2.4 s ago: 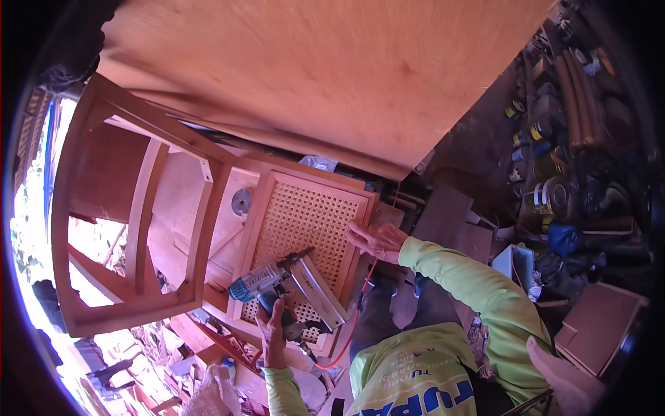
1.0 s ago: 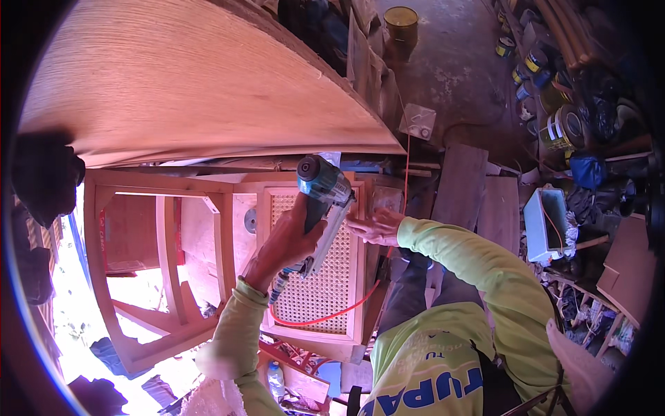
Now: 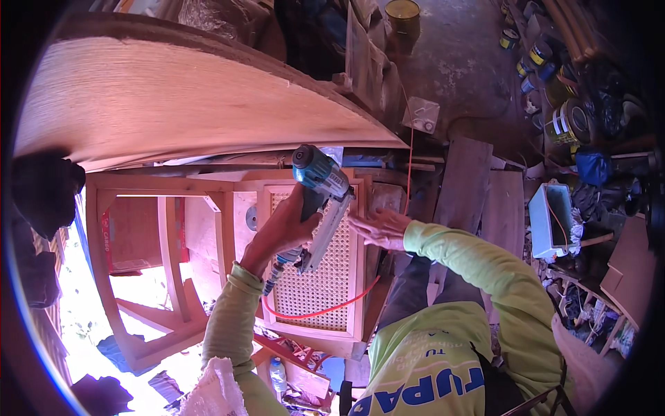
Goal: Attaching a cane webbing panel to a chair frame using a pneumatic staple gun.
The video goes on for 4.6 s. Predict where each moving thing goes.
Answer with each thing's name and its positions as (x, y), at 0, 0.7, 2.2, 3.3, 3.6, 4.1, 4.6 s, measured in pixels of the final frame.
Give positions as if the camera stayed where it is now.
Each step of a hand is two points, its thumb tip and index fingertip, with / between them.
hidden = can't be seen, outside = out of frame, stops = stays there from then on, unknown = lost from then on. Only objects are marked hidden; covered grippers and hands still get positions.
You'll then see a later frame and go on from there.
teal and silver pneumatic staple gun with red hose: (318, 194) (319, 193) (322, 199) (299, 269) (298, 268) (288, 274) (288, 274)
left hand: (319, 217)/(311, 185) (319, 217)/(311, 180) (325, 218)/(312, 185) (294, 279)/(292, 277) (297, 280)/(283, 275) (322, 216)/(323, 215) (329, 187)/(321, 197)
right hand: (366, 240)/(350, 223) (362, 230)/(342, 215) (433, 263)/(434, 264) (340, 190)/(340, 171) (340, 195)/(345, 174) (337, 192)/(341, 177) (334, 201)/(330, 191)

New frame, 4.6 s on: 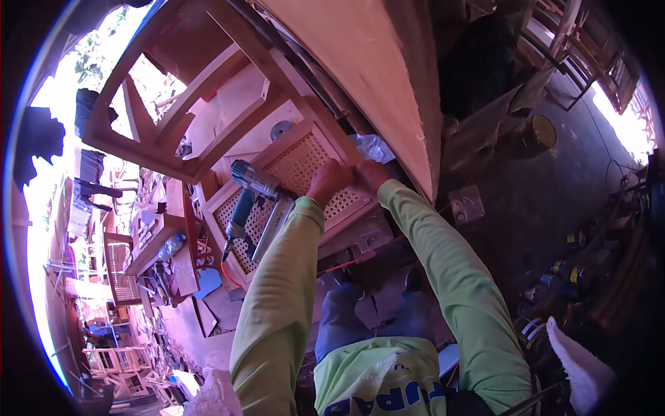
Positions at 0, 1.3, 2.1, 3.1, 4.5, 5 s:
teal and silver pneumatic staple gun with red hose: (257, 193) (257, 193) (257, 193) (253, 218) (317, 224) (322, 219)
left hand: (354, 176)/(341, 174) (354, 184)/(356, 187) (325, 240)/(326, 230) (256, 250)/(242, 229) (331, 249)/(319, 238) (335, 240)/(320, 224)
right hand: (345, 189)/(351, 179) (346, 160)/(354, 148) (339, 158)/(344, 129) (333, 164)/(341, 135) (336, 173)/(338, 133) (333, 174)/(337, 133)

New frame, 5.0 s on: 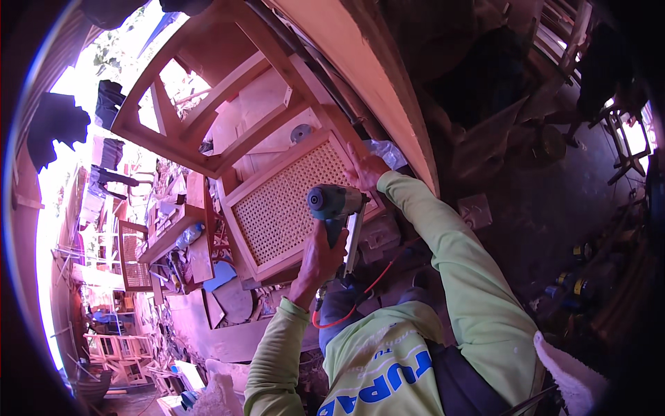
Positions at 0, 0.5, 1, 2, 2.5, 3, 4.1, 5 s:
teal and silver pneumatic staple gun with red hose: (336, 213) (340, 215) (342, 214) (251, 246) (246, 232) (211, 258) (217, 315) (224, 294)
left hand: (346, 233)/(334, 218) (348, 235)/(336, 215) (351, 235)/(340, 214) (251, 252)/(252, 248) (236, 241)/(245, 237) (206, 270)/(214, 264) (219, 323)/(219, 314) (226, 304)/(227, 296)
right hand: (347, 175)/(352, 138) (346, 175)/(352, 138) (348, 175)/(353, 140) (384, 178)/(391, 167) (364, 234)/(362, 239) (358, 228)/(351, 236) (323, 246)/(315, 231) (324, 234)/(328, 225)

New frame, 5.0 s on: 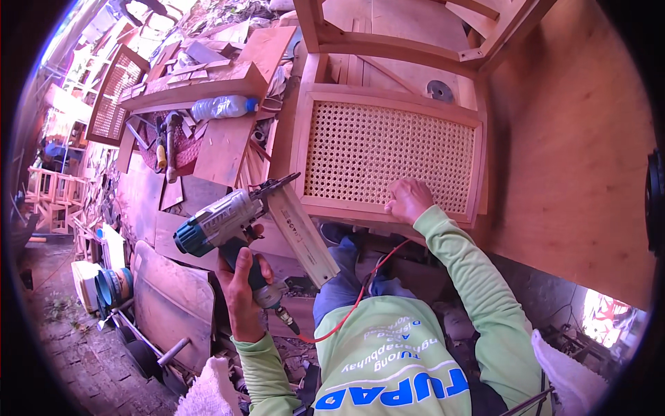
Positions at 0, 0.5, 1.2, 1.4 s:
teal and silver pneumatic staple gun with red hose: (243, 231) (299, 194) (341, 131) (342, 138)
left hand: (242, 249)/(241, 233) (267, 167)/(282, 173) (327, 131)/(323, 123) (337, 139)/(322, 139)
right hand: (387, 206)/(399, 200) (375, 199)/(376, 192) (398, 219)/(391, 223) (399, 227)/(396, 232)

